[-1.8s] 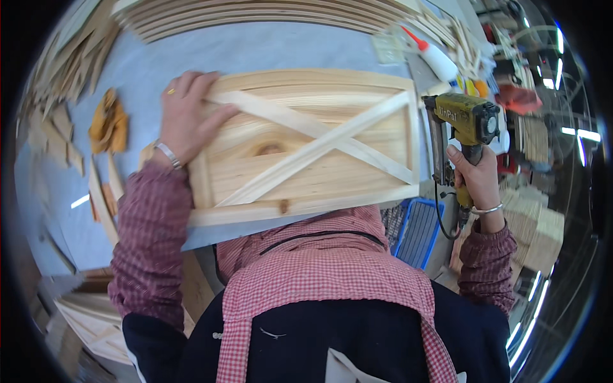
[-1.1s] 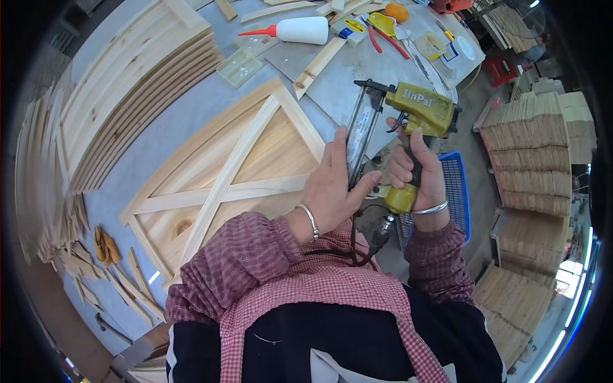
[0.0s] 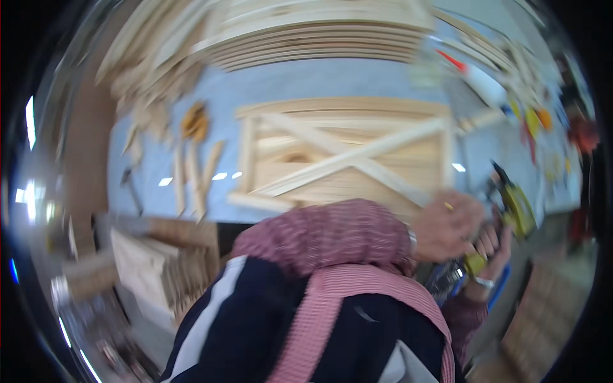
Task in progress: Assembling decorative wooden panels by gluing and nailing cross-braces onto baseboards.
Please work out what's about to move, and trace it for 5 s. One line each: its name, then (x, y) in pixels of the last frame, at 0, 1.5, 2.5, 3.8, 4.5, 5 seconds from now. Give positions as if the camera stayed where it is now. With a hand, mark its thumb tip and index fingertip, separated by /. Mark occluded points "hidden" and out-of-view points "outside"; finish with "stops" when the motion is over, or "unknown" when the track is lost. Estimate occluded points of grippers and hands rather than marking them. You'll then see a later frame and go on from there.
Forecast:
yellow pneumatic nail gun: (498, 225) (496, 149) hidden (504, 157) stops
wooden panel with X brace: (345, 156) (176, 165) (152, 272) (133, 273) stops
framed wooden panel with dark knots: (316, 13) (316, 13) (316, 13) (353, 172) (341, 166) (341, 170)
short angled wooden strip with knot: (479, 122) (479, 122) (479, 122) (479, 122) (466, 118) (470, 114)
left hand: (466, 247)/(480, 215) (111, 215)/(103, 216) (146, 286)/(147, 286) (258, 235)/(250, 210) (267, 223)/(266, 208) (269, 224)/(267, 207)
right hand: (510, 224)/(496, 204) (490, 160)/(506, 148) (437, 100)/(440, 80) (381, 242)/(366, 221) (475, 129)/(477, 115) (484, 128)/(484, 114)

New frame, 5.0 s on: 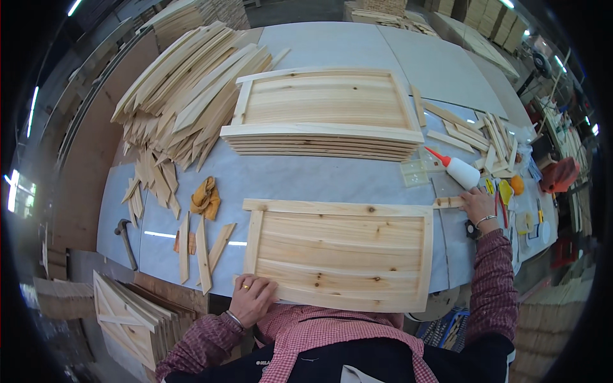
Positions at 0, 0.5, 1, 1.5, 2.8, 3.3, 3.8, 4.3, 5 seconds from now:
white glue bottle with red nozzle: (460, 171) (458, 169) (455, 166) (474, 156) (471, 256) (425, 278) (405, 304) (403, 305) (443, 254)
long wooden strip with pointed ends: hidden (209, 80) (217, 69) (195, 77) (332, 204) (345, 207) (343, 208) (347, 206) (364, 211)
short angled wooden strip with knot: (452, 202) (465, 199) stops
left hand: (272, 299)/(273, 285) (255, 247)/(257, 230) (212, 103)/(205, 98) (179, 119)/(173, 114) (318, 186)/(344, 185) (331, 171)/(358, 190) (332, 167)/(356, 184) (337, 171)/(361, 189) (350, 193)/(379, 187)
right hand: (463, 209)/(464, 197) (475, 192)/(476, 180) (468, 187)/(472, 164) (481, 174)/(488, 152) (507, 232)/(501, 212) (474, 248)/(463, 225) (470, 271)/(470, 234) (472, 282)/(485, 236) (492, 228)/(514, 196)

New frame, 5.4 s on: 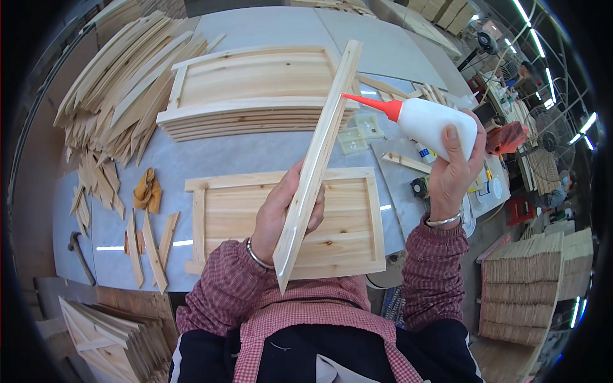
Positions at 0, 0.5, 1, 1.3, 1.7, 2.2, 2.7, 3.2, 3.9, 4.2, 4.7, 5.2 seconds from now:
white glue bottle with red nozzle: (429, 124) (443, 90) (422, 107) (408, 173) (401, 185) (392, 189) (402, 189) (404, 186) (407, 185) (407, 187) (407, 191) (398, 191)
long wooden strip with pointed ends: (319, 158) (321, 159) (269, 132) (248, 155) (289, 205) (291, 214) (287, 222) (289, 226) (296, 222) stops
left hand: (290, 170)/(319, 153) (284, 185)/(315, 173) (245, 202)/(249, 180) (200, 219)/(201, 202) (226, 243)/(232, 225) (256, 237)/(263, 217) (269, 237)/(272, 216) (278, 239)/(278, 221) (198, 241)/(189, 224) (146, 259)/(144, 248) (141, 253)/(137, 249) (108, 191)/(104, 192)
right hand: (453, 125)/(466, 112) (463, 89)/(475, 87) (431, 125)/(442, 114) (422, 176)/(416, 170) (418, 185)/(404, 178) (418, 190)/(401, 183) (420, 188)/(403, 177) (421, 186)/(406, 176) (423, 184)/(406, 176) (424, 186)/(409, 180) (424, 188)/(408, 182) (417, 186)/(400, 182)

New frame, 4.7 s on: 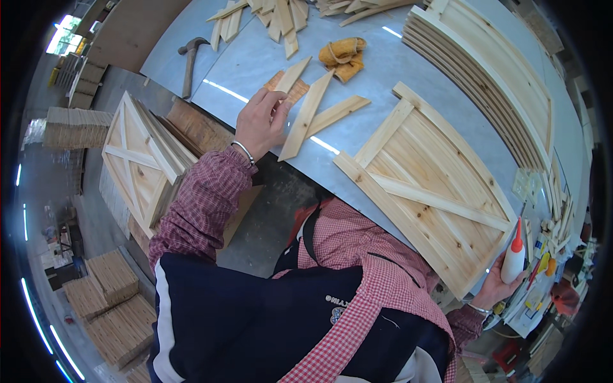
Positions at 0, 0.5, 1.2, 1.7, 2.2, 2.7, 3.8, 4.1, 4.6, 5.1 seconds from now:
white glue bottle with red nozzle: (513, 260) (511, 254) (512, 251) (509, 266) (499, 269) (522, 322) (507, 292) (507, 292) (521, 292) (541, 268)
short tan angled wooden strip: hidden (267, 2) (268, 2) (392, 46) (383, 112) hidden (495, 194) (497, 197) (496, 206) (492, 216)
left hand: (287, 106)/(284, 100) (281, 26)/(274, 25) (275, 21)/(265, 24) (370, 72)/(359, 59) (378, 125)/(376, 112) (389, 109)/(410, 126) (504, 176)/(512, 177) (506, 177)/(514, 179) (503, 191)/(512, 189) (501, 199)/(508, 198)
right hand: (524, 272)/(518, 254) (525, 266)/(517, 250) (525, 263)/(517, 246) (522, 282)/(518, 261) (506, 287)/(505, 272) (521, 331)/(528, 323) (518, 317)/(528, 293) (516, 317)/(529, 294) (522, 314)/(544, 300) (538, 279)/(560, 285)

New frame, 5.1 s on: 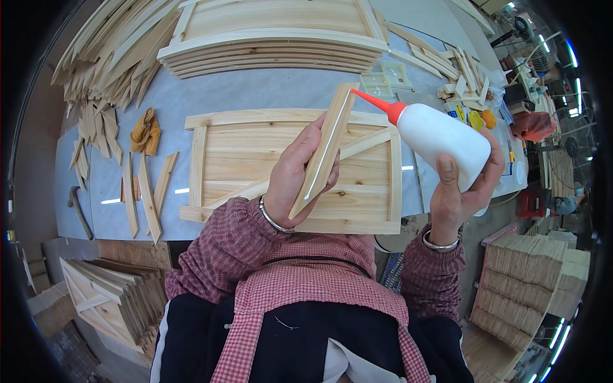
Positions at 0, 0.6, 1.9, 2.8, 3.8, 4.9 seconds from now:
white glue bottle with red nozzle: (437, 141) (449, 161) (440, 182) (465, 204) (460, 222) (450, 225)
short tan angled wooden strip: (326, 148) (261, 149) (246, 147) (279, 144) hidden (298, 146)
short angled wooden strip with knot: (433, 120) (433, 120) (433, 120) (433, 120) (433, 104) (375, 150)
left hand: (312, 128)/(336, 116) (280, 153)/(284, 133) (248, 148)/(261, 135) (234, 152)/(256, 135) (410, 104)/(405, 98) (343, 155)/(345, 150)
right hand: (440, 155)/(488, 132) (476, 168)/(456, 154) (459, 184)/(440, 166) (487, 212)/(473, 193) (481, 226)/(469, 210) (473, 229)/(461, 210)

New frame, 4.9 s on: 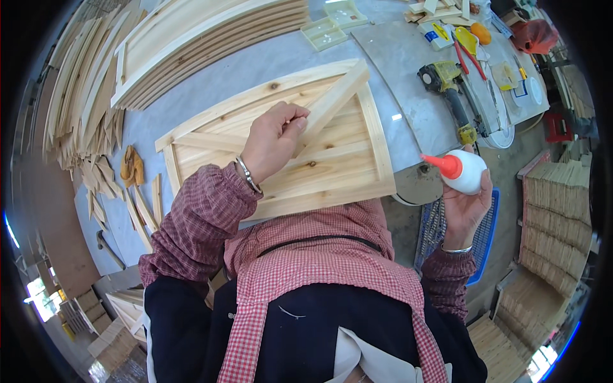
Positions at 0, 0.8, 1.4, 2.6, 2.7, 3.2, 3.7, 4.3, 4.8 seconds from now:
white glue bottle with red nozzle: (461, 170) (463, 165) (463, 161) (537, 194) (524, 180) (460, 181) (453, 186) (464, 156) (474, 113)
short angled wooden strip with knot: (330, 105) (387, 50) stops
short pale angled wooden strip: outside outside outside (350, 146) (348, 113) (333, 98) (332, 101) (340, 110) (339, 126)
left hand: (301, 122)/(304, 116) (384, 26)/(374, 27) outside (314, 136)/(329, 116) (311, 130)/(323, 104) (318, 85)/(341, 75) (317, 86)/(343, 83) (325, 97)/(351, 79) (320, 110)/(353, 96)
right hand: (489, 171)/(471, 148) (491, 165)/(472, 145) (489, 159)/(470, 141) (549, 220)/(559, 184) (533, 184)/(555, 164) (491, 195)/(496, 151) (474, 202)/(493, 155) (482, 172)/(511, 140) (495, 121)/(516, 104)

